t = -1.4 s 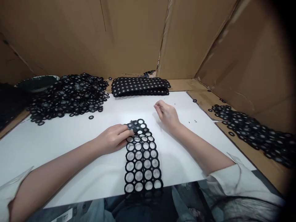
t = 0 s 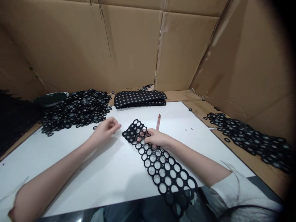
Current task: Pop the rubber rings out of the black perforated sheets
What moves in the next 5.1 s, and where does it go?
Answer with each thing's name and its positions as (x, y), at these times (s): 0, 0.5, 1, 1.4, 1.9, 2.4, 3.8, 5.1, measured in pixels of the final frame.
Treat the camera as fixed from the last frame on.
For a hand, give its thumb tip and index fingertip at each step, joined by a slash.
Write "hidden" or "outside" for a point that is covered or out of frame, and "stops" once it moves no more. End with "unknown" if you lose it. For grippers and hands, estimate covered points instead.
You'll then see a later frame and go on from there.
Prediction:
black perforated rubber sheet: (160, 165) (159, 168) (155, 170) (155, 170) (155, 170) (154, 168) stops
left hand: (121, 125)/(117, 128) (126, 130)/(126, 135) (130, 141)/(133, 141) (120, 128)/(122, 129) (130, 136)/(130, 140) (123, 131)/(126, 134) (128, 136)/(132, 137) (126, 130)/(129, 131)
right hand: (145, 143)/(139, 138) (139, 143)/(134, 139) (136, 137)/(137, 138) (135, 142)/(140, 141) (135, 140)/(135, 136) (138, 141)/(139, 137) (138, 139)/(134, 136) (140, 143)/(134, 138)

